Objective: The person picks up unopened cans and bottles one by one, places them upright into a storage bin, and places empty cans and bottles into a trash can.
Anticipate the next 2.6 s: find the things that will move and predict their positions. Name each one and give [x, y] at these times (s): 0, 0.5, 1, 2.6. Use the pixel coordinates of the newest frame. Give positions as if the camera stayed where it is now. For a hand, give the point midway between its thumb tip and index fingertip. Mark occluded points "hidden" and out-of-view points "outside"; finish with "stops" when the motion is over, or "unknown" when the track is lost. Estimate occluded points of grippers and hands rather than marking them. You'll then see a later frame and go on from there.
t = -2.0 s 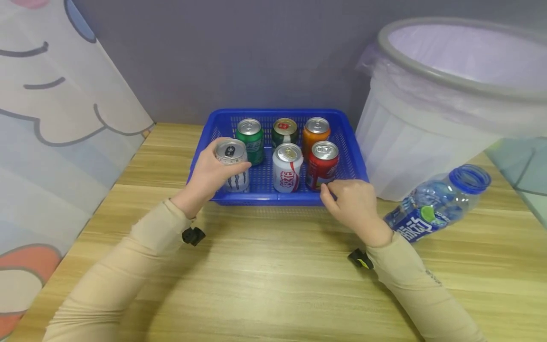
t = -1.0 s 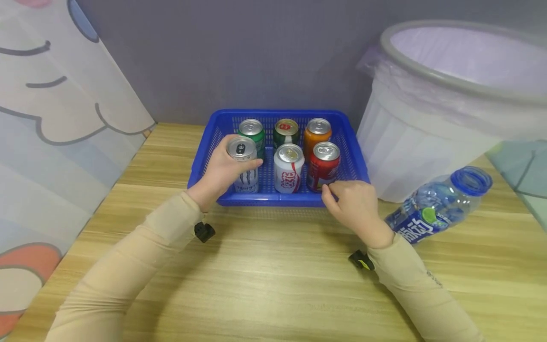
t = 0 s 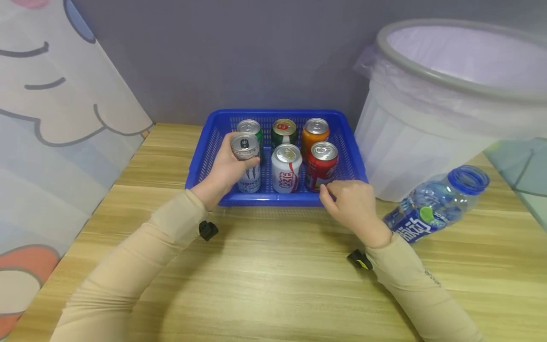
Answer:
left hand: [247, 146] [241, 140] [232, 134] [226, 138]

